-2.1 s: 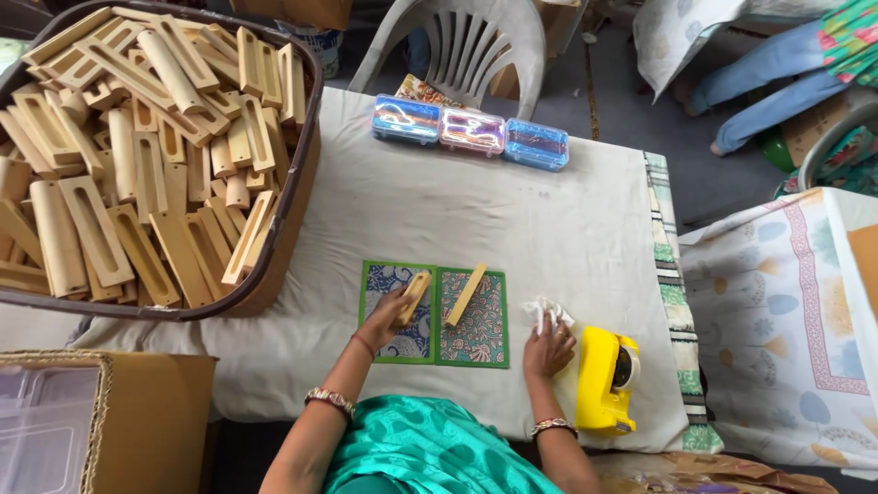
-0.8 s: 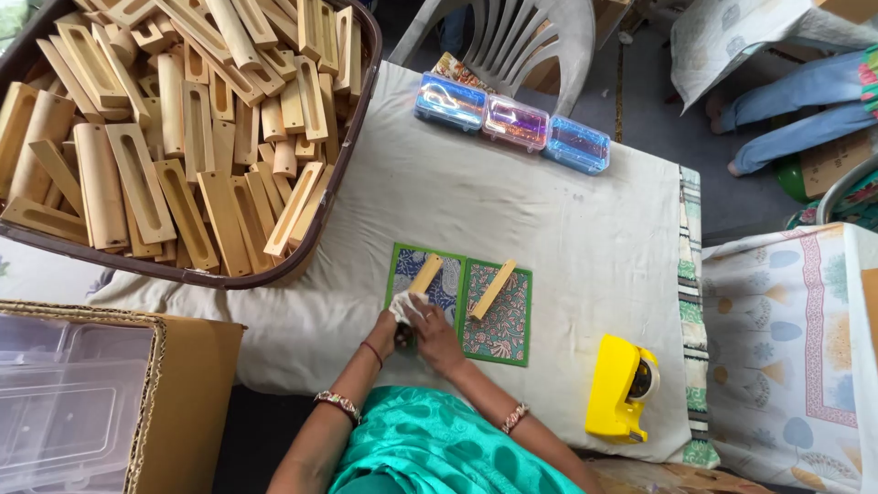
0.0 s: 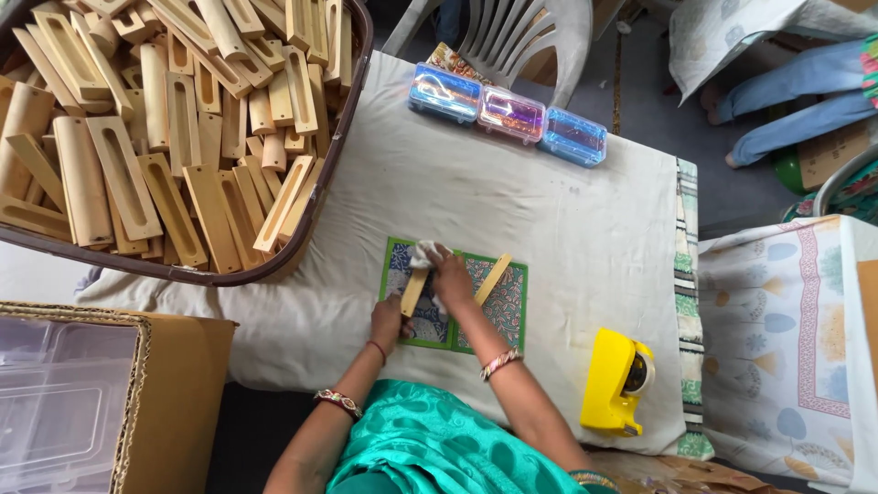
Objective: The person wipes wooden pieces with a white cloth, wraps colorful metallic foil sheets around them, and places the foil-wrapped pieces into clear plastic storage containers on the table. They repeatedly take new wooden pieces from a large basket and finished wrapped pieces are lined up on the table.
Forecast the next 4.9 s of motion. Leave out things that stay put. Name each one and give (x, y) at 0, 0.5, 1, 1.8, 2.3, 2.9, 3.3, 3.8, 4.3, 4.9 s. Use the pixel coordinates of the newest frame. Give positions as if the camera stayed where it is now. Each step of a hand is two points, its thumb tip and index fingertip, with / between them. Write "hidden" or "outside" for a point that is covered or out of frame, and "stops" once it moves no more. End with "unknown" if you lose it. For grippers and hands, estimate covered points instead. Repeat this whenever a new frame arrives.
white cloth: (424, 255) (408, 307) (412, 272) (411, 303) (414, 296) (406, 247) (396, 310) (405, 259) (403, 286) (431, 270)
left hand: (399, 291)/(410, 311) (410, 293)/(416, 296) (409, 291)/(418, 307) (396, 287)/(407, 301) (397, 286)/(410, 297) (399, 286)/(408, 305) (391, 288)/(407, 309) (413, 293)/(413, 309) (393, 276)/(419, 285) (414, 262)/(427, 282)
right hand: (437, 275)/(424, 250) (420, 322)/(407, 300) (426, 282)/(416, 261) (416, 315)/(406, 302) (426, 306)/(413, 292) (416, 266)/(406, 240) (413, 328)/(395, 307) (409, 261)/(412, 247) (412, 298)/(404, 283) (440, 264)/(429, 255)

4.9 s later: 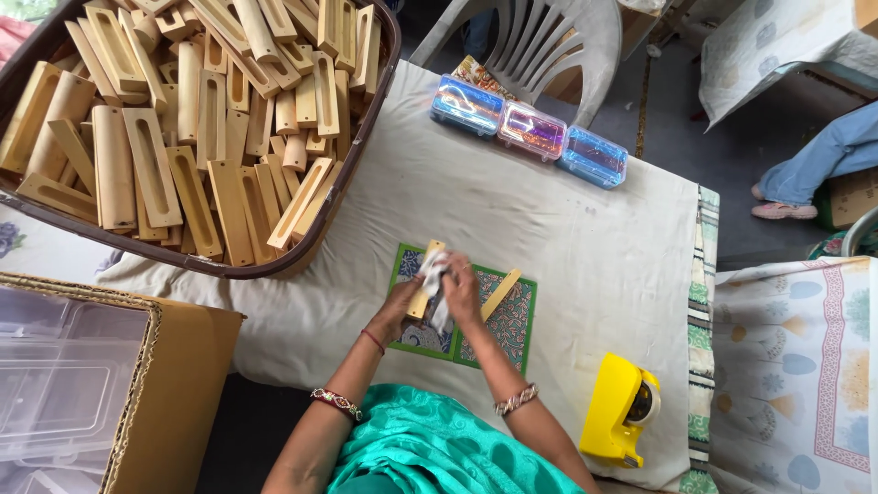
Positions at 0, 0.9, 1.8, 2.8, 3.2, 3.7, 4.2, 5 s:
white cloth: (436, 279) (431, 322) (468, 272) (437, 272) (419, 292) (394, 311) (439, 259) (407, 294)
slotted wooden piece: (425, 281) (411, 280) (416, 277) (409, 292) (411, 288) (423, 278) (410, 290) (430, 277)
left hand: (420, 270)/(431, 291) (401, 271)/(419, 284) (415, 300)/(400, 280) (407, 309)/(397, 292) (404, 310)/(396, 291) (400, 311)/(396, 291) (405, 312)/(397, 288) (400, 306)/(389, 274)
right hand: (445, 273)/(434, 264) (442, 338)/(430, 324) (470, 261)/(471, 252) (442, 284)/(434, 269) (425, 296)/(415, 283) (413, 320)/(396, 301) (453, 280)/(437, 252) (423, 308)/(408, 289)

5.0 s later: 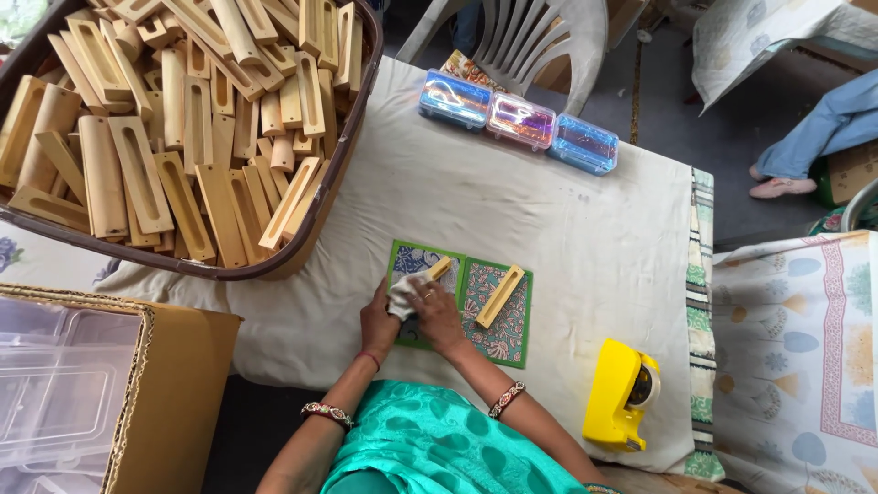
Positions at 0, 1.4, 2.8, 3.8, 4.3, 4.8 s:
white cloth: (405, 294) (436, 288) (420, 330) (450, 266) (456, 275) (440, 339)
slotted wooden piece: (428, 276) (429, 294) (418, 274) (430, 296) (430, 294) (415, 278)
left hand: (399, 305)/(387, 274) (414, 278)/(430, 285) (415, 267)/(423, 277) (427, 276)/(441, 289) (429, 279)/(439, 302) (412, 266)/(420, 276)
right hand: (421, 307)/(405, 288) (442, 304)/(434, 293) (427, 342)/(428, 321) (444, 285)/(448, 266) (455, 286)/(451, 272) (448, 331)/(436, 320)

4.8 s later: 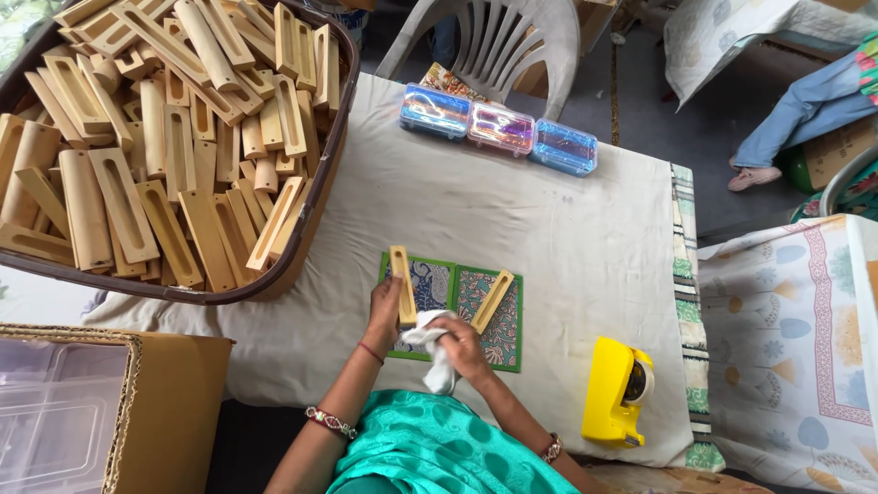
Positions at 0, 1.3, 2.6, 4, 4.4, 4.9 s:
white cloth: (432, 343) (419, 319) (506, 325) (443, 293) (419, 312) (416, 320)
slotted wooden piece: (403, 284) (413, 271) (403, 231) stops
slotted wooden piece: (491, 302) (491, 302) (459, 279) (427, 300) stops
left hand: (400, 272)/(409, 282) (408, 273)/(418, 284) (442, 318)/(430, 310) (413, 335)/(403, 324) stops
right hand: (439, 335)/(427, 324) (422, 312)/(428, 294) (516, 319)/(521, 307) (440, 313)/(436, 299) (428, 321)/(418, 306) (427, 331)/(419, 314)

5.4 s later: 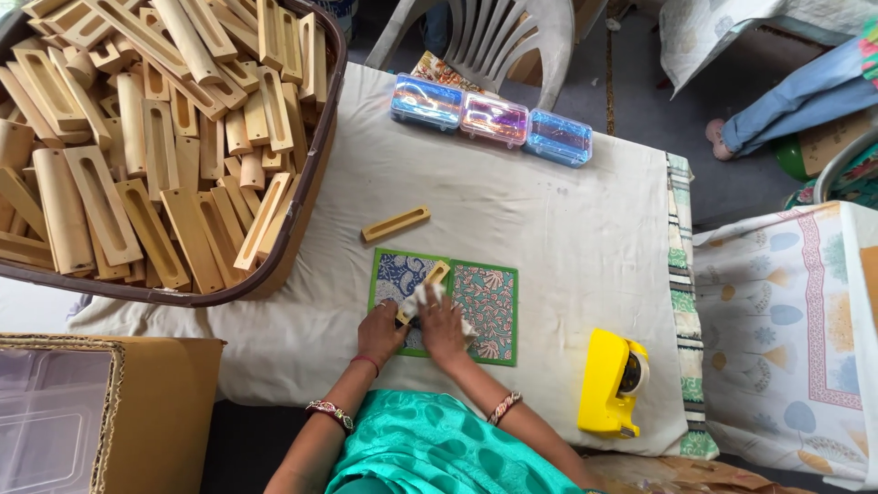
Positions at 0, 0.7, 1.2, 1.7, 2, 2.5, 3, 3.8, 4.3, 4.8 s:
white cloth: (427, 298) (422, 278) (421, 309) (415, 297) (426, 278) (427, 279) (431, 287) (415, 288) (441, 270) (418, 340)
left hand: (409, 327)/(397, 316) (398, 308)/(409, 323) (411, 325)/(411, 312) (404, 319)/(402, 308) (411, 312)/(408, 304) (409, 291)/(420, 309) (408, 298)/(414, 314) (406, 301)/(408, 319) (412, 291)/(419, 309) (407, 288)/(423, 305)
right hand: (431, 317)/(422, 293) (437, 293)/(421, 273) (427, 330)/(415, 301) (427, 312)/(412, 289) (441, 281)/(434, 258) (430, 289)/(433, 275) (432, 273)/(434, 259) (419, 283)/(417, 269) (442, 267)/(447, 262) (425, 339)/(417, 322)

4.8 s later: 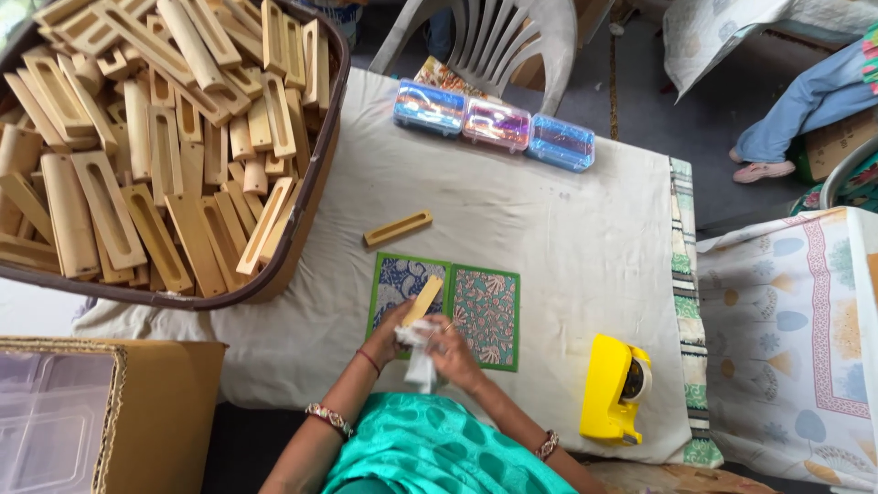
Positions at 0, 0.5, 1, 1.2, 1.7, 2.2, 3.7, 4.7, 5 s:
white cloth: (417, 349) (429, 307) (423, 289) (407, 319) (419, 295) (435, 329) (456, 289) (442, 268) (444, 291)
slotted wooden piece: (423, 302) (416, 303) (408, 306) (412, 295) (408, 302) (408, 294) (438, 311) (425, 307) (430, 300)
left hand: (406, 296)/(422, 312) (406, 299)/(417, 312) (398, 301)/(410, 311) (397, 301)/(407, 314) (396, 302)/(406, 313) (403, 293)/(417, 304) (437, 311)/(443, 319) (405, 284)/(431, 312) (429, 300)/(422, 330)
right hand: (424, 347)/(416, 330) (432, 294)/(431, 278) (425, 299)/(419, 283) (418, 323)/(404, 312) (420, 302)/(413, 292) (435, 328)/(431, 312) (464, 269)/(461, 269) (437, 286)/(431, 270) (452, 273)/(453, 270)

